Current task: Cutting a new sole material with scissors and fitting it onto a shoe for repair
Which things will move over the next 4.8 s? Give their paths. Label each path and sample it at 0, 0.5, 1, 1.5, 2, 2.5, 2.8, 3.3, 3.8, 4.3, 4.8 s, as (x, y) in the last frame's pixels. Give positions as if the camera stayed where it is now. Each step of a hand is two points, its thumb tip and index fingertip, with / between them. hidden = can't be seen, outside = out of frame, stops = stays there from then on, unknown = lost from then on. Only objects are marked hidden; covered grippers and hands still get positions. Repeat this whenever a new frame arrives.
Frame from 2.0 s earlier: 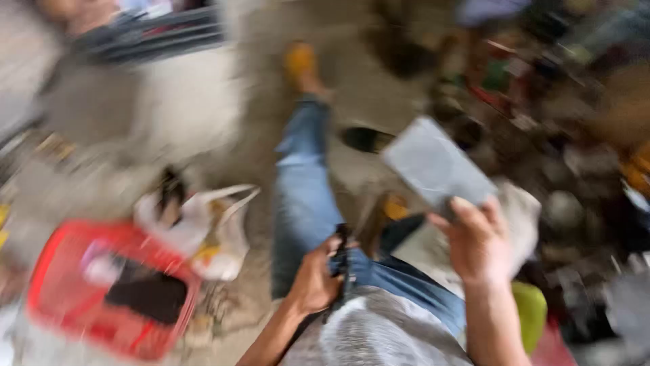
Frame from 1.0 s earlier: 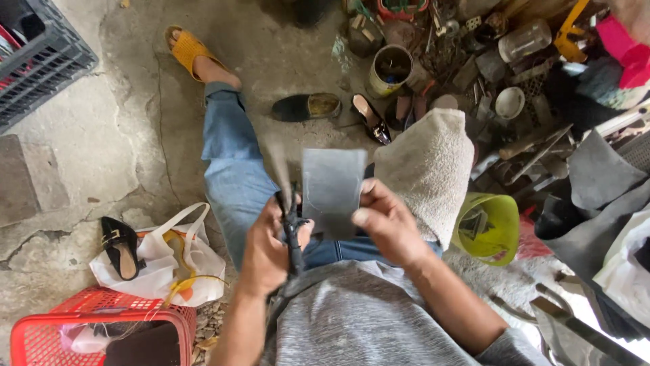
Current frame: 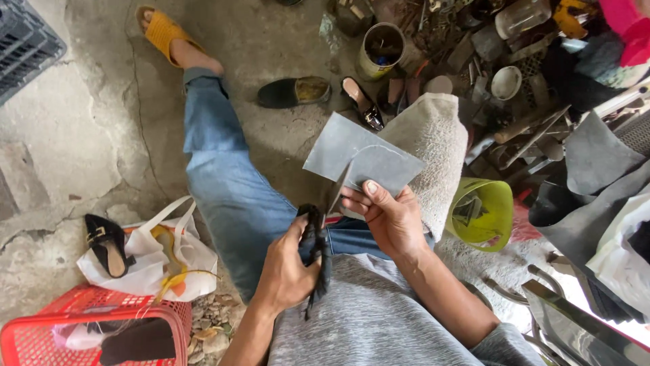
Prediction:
large black-handled scissors: (325, 216) (334, 216) (334, 216) (338, 216) (335, 229) (341, 227) (342, 228) (343, 229) (342, 226) (337, 213) (319, 187)
gray rubber sole material: (364, 161) (366, 170) (365, 171) (369, 173) (366, 186) (372, 187) (373, 188) (371, 194) (367, 199) (360, 184) (398, 171)
left hand: (323, 251)/(319, 216) (331, 252)/(325, 217) (332, 252)/(324, 216) (331, 253)/(329, 232) (333, 263)/(332, 238) (335, 268)/(334, 237) (337, 264)/(335, 249) (333, 266)/(336, 250) (337, 259)/(337, 236) (335, 238)/(330, 224) (329, 213)/(330, 197)
right hand: (369, 188)/(362, 187) (372, 193)/(368, 196) (370, 197)/(368, 203) (374, 199)/(378, 192) (376, 197)/(376, 184) (380, 198)/(378, 188) (381, 198)/(383, 187) (378, 204)/(386, 198) (374, 205)/(380, 202) (358, 188)/(366, 189) (406, 167)/(402, 167)

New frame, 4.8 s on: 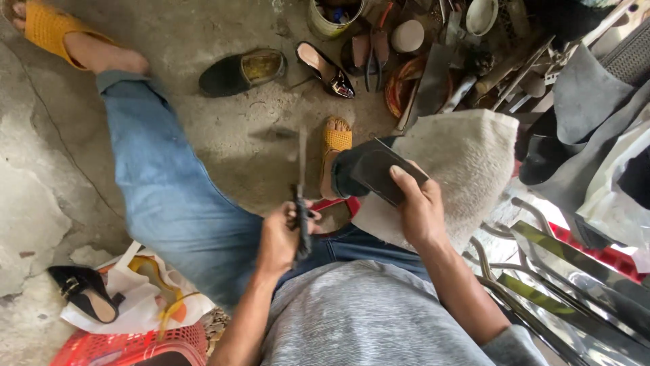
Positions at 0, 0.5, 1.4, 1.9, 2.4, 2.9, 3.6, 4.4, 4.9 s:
large black-handled scissors: (301, 198) (300, 220) (357, 249) (359, 248) (360, 247) (359, 241) (363, 245) (357, 244) (356, 246)
gray rubber sole material: (386, 173) (405, 159) (426, 199) (423, 202) (421, 204) (427, 209) (421, 222) (409, 233) (405, 235)
left hand: (317, 226)/(315, 207) (321, 243)/(305, 242) (353, 298)/(348, 254) (355, 296)/(346, 251) (363, 293)/(349, 246) (357, 285)/(348, 251) (364, 289)/(353, 252) (357, 289)/(345, 251) (354, 287)/(343, 251)
right hand: (394, 168)/(389, 167) (407, 170)/(413, 149) (420, 218)/(419, 191) (418, 223)/(414, 191) (416, 224)/(408, 194) (420, 226)/(412, 203) (411, 238)/(412, 215) (417, 231)/(414, 224) (410, 230)/(407, 225)

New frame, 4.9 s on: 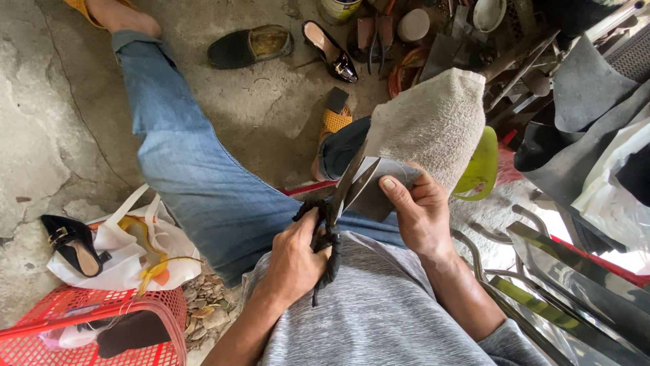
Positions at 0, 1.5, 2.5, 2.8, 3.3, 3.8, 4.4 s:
gray rubber sole material: (382, 186) (377, 186) (383, 193) (374, 201) (382, 185) (381, 188) (388, 180)
right hand: (387, 180)/(385, 178) (358, 184)/(362, 179) (367, 198)/(370, 192) (360, 208)/(362, 203) (362, 202)/(365, 187) (377, 190)/(381, 185) (403, 179)/(399, 159)

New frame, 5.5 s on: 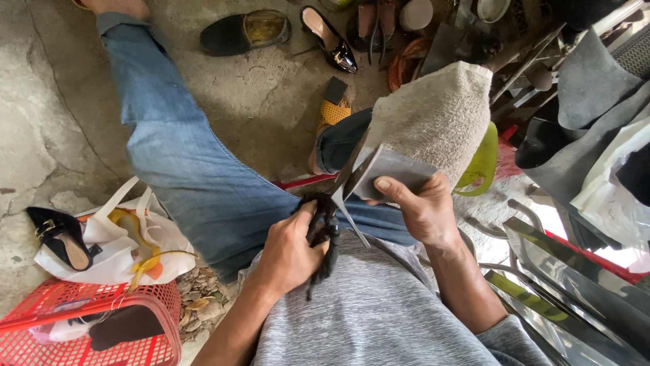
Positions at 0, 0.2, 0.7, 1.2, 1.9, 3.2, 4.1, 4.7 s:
left hand: (322, 239)/(319, 202) (326, 242)/(323, 197) (329, 238)/(329, 206) (334, 238)/(326, 192) (331, 239)/(328, 208) (340, 240)/(329, 197) (331, 248)/(329, 210) (327, 244)/(328, 217)

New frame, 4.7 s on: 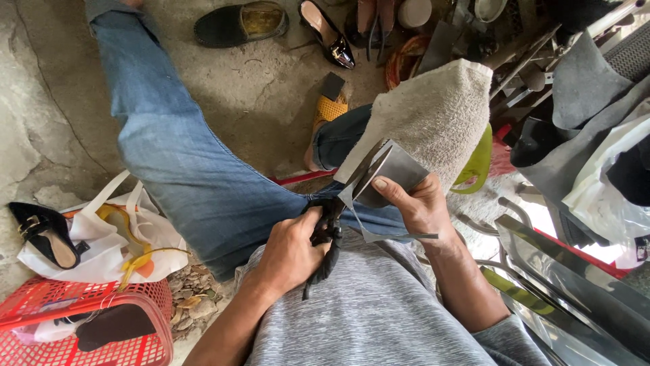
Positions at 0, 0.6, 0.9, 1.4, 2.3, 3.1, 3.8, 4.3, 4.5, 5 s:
large black-handled scissors: (338, 205) (340, 199) (342, 201) (346, 200) (326, 160) (286, 99) (276, 101) stops
gray rubber sole material: (391, 173) (387, 178) (392, 178) (388, 180) (355, 145) (452, 82) (452, 83) (451, 76) (451, 76) (348, 179)
dark slip-on shoe: (241, 24) (241, 24) (241, 24) (241, 24) (241, 24) (241, 24) (241, 24) (263, 16) (236, 41) (304, 215)
left hand: (327, 241)/(328, 213) (331, 239)/(330, 204) (329, 237)/(330, 210) (331, 236)/(334, 210) (321, 200)/(319, 180) (282, 137)/(276, 115) (271, 61)/(269, 40) (262, 31)/(252, 36) (221, 55)/(223, 65) (243, 169)/(255, 167)
right hand: (374, 181)/(374, 179) (382, 174)/(382, 181) (385, 170)/(384, 176) (379, 177)/(380, 181) (345, 145)/(349, 144) (463, 67)/(467, 69) (461, 72)/(462, 77) (455, 62)/(460, 68) (465, 62)/(461, 69) (383, 213)/(362, 210)

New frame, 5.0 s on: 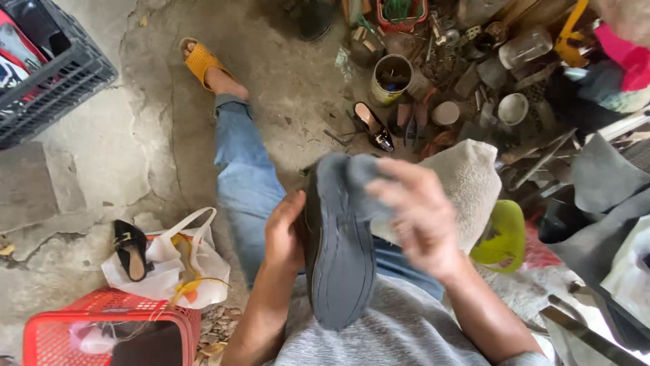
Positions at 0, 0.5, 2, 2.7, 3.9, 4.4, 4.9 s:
gray rubber sole material: (370, 186) (349, 226) (356, 187) (369, 212) (389, 205) (345, 199) (346, 199)
dark slip-on shoe: (338, 242) (327, 254) (339, 228) (343, 205) (363, 224) (344, 240) (338, 236)
left hand: (300, 197)/(308, 197) (305, 237)/(309, 212) (338, 184)/(332, 173) (348, 232)/(343, 210) (379, 221)/(374, 212) (298, 184)/(321, 184) (299, 184)/(301, 203)
right hand: (391, 211)/(377, 206) (349, 272)/(383, 214) (366, 211)/(376, 172) (362, 236)/(371, 220) (387, 242)/(384, 201) (366, 223)/(367, 187) (365, 219)/(367, 185)

